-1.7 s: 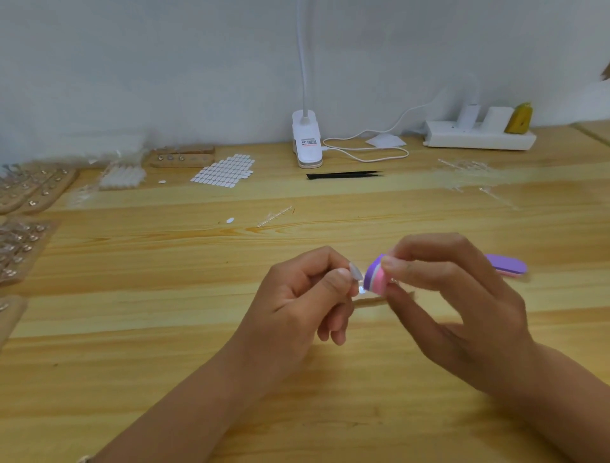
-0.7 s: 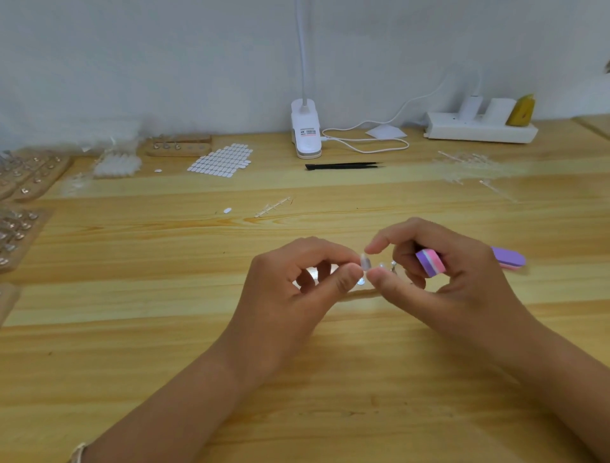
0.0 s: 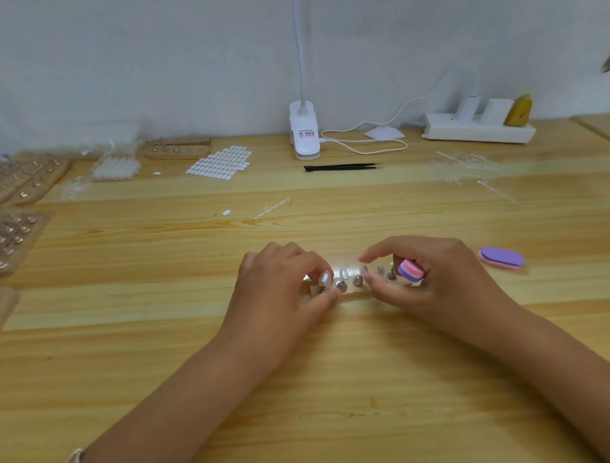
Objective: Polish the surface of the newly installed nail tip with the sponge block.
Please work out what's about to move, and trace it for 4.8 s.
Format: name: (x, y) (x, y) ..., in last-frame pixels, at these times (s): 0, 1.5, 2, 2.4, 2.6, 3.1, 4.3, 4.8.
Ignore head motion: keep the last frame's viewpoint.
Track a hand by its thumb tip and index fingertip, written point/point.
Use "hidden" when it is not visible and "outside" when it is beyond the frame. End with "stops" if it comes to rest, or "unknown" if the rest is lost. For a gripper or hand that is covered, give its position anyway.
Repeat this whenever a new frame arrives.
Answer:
purple and pink sponge block: (411, 271) (430, 240) (379, 248) (381, 246) (371, 262) (387, 246) (380, 249) (368, 264)
metal stand with nail tip: (380, 272) (357, 258) (363, 268) (363, 268) (364, 277) (364, 265) (361, 270) (353, 285)
left hand: (343, 287)/(336, 280) (366, 270)/(362, 243) (372, 282)/(371, 251) (372, 286)/(371, 254) (376, 285)/(377, 251) (377, 285)/(373, 255) (376, 292)/(369, 258) (367, 305)/(367, 277)
right hand: (363, 280)/(358, 264) (447, 281)/(405, 239) (378, 259)/(377, 227) (385, 258)/(385, 221) (377, 268)/(376, 239) (388, 259)/(390, 237) (391, 252)/(387, 224) (388, 260)/(372, 239)

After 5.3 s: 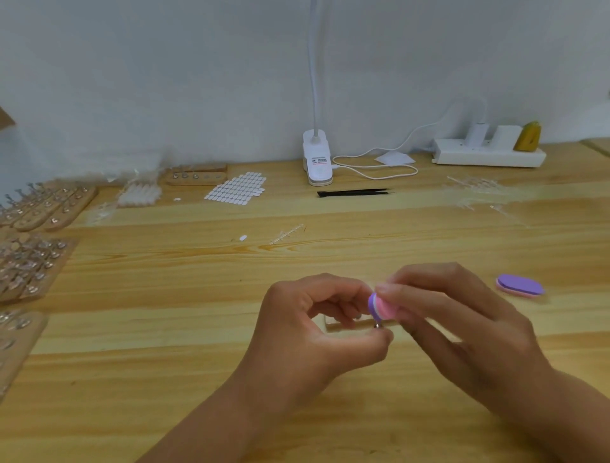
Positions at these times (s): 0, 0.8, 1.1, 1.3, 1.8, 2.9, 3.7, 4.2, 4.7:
purple and pink sponge block: (381, 305) (414, 275) (420, 261) (414, 272) (383, 299) (406, 278) (394, 307) (436, 301) (441, 306)
metal stand with nail tip: (377, 322) (379, 283) (375, 279) (365, 288) hidden (371, 297) (379, 303) (375, 297) (386, 306)
left hand: (388, 339)/(387, 307) (382, 296)/(387, 274) (370, 288)/(382, 269) (359, 292)/(382, 294) (373, 293)/(389, 309) (364, 299)/(383, 321) (374, 304)/(392, 320) (372, 301)/(389, 308) (382, 311)/(400, 322)
right hand: (399, 296)/(385, 277) (413, 287)/(423, 258) (423, 269)/(425, 248) (418, 278)/(424, 249) (399, 293)/(381, 272) (415, 280)/(410, 255) (402, 301)/(399, 281) (447, 314)/(416, 290) (416, 308)/(397, 288)

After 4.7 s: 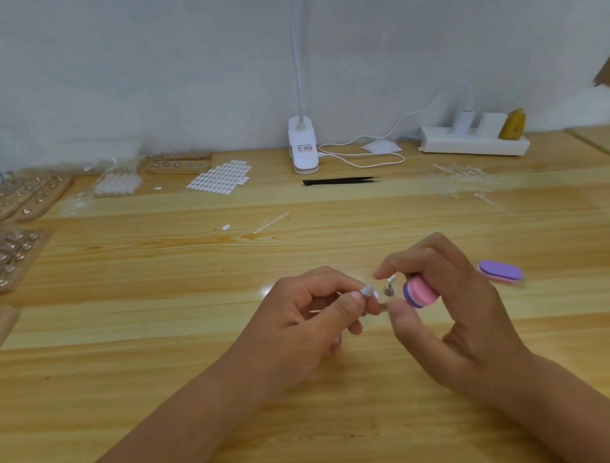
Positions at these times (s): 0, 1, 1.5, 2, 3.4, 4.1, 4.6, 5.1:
purple and pink sponge block: (420, 291) (419, 278) (366, 285) (374, 268) (371, 277) (388, 272) (389, 264) (378, 270)
metal stand with nail tip: (366, 293) (366, 293) (363, 300) (354, 279) (358, 296) (359, 276) (353, 268) (352, 269)
left hand: (361, 297)/(380, 308) (380, 318)/(370, 281) (372, 312)/(367, 279) (366, 308)/(356, 271) (369, 322)/(365, 285) (370, 293)/(369, 267) (356, 278)/(370, 266) (355, 280)/(370, 274)
right hand: (395, 294)/(377, 275) (410, 278)/(370, 263) (372, 288)/(354, 259) (375, 279)/(371, 250) (371, 284)/(372, 267) (389, 282)/(396, 257) (390, 276)/(400, 249) (382, 275)/(386, 258)

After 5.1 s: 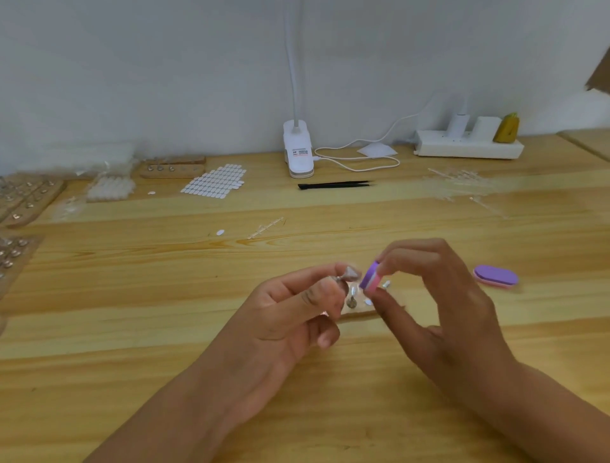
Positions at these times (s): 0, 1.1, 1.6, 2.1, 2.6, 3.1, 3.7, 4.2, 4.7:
purple and pink sponge block: (372, 277) (365, 290) (380, 264) (376, 281) (359, 305) (376, 283) (371, 280) (381, 282) (418, 303)
metal stand with nail tip: (345, 277) (349, 279) (341, 269) (351, 288) (350, 288) (348, 291) (350, 292) stops
left hand: (348, 288)/(364, 281) (352, 291)/(369, 277) (343, 284)/(356, 265) (344, 295)/(364, 303) (354, 297)/(363, 304) (342, 295)/(356, 310) (344, 296)/(358, 311) (341, 298)/(358, 321) (349, 293)/(364, 329)
right hand: (376, 282)/(380, 265) (375, 287)/(376, 270) (385, 270)/(386, 250) (381, 280)/(379, 259) (370, 299)/(362, 287) (384, 284)/(376, 272) (381, 279)/(373, 264) (396, 278)/(389, 262) (433, 317)/(400, 306)

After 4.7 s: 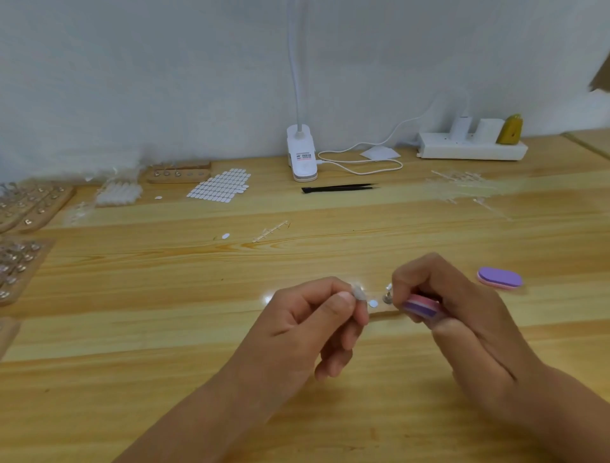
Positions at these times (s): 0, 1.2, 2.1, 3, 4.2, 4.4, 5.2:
purple and pink sponge block: (420, 305) (421, 293) (442, 289) (427, 279) (358, 295) (353, 295) (368, 280)
metal stand with nail tip: (357, 294) (375, 300) stops
metal stand with nail tip: (388, 295) (388, 295) (376, 305) (358, 310) (352, 315) stops
left hand: (352, 295)/(367, 331) (328, 308)/(330, 305) (364, 323)/(362, 271) (374, 334)/(363, 289) (372, 338)/(362, 297) (372, 338)/(365, 295) (367, 340)/(360, 304)
right hand: (436, 318)/(403, 308) (378, 305)/(379, 290) (380, 306)/(382, 297) (434, 294)/(375, 284) (381, 294)/(364, 271) (378, 294)/(364, 268) (395, 280)/(373, 256)

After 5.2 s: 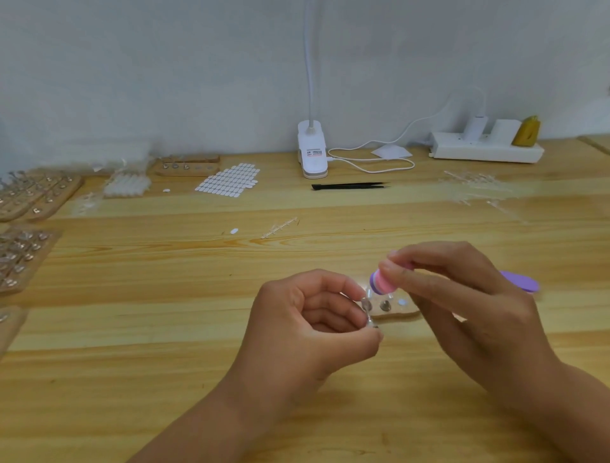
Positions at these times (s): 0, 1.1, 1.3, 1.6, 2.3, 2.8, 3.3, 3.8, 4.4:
purple and pink sponge block: (383, 281) (399, 279) (407, 260) (396, 277) (389, 286) (407, 261) (397, 276) (395, 296) (389, 297)
metal stand with nail tip: (370, 316) (371, 291) (368, 279) (372, 287) (374, 282) (369, 277) (367, 282) (366, 289) (364, 292)
left hand: (383, 342)/(376, 305) (394, 314)/(389, 278) (379, 297)/(378, 261) (366, 291)/(379, 285) (376, 286)/(383, 288) (364, 279)/(375, 287) (361, 280)/(382, 289) (363, 285)/(388, 298) (366, 290)/(380, 306)
right hand: (411, 281)/(389, 256) (411, 282)/(405, 259) (415, 271)/(412, 243) (409, 279)/(406, 251) (405, 283)/(409, 263) (417, 268)/(414, 248) (409, 276)/(412, 257) (407, 287)/(410, 268) (403, 288)/(400, 264)

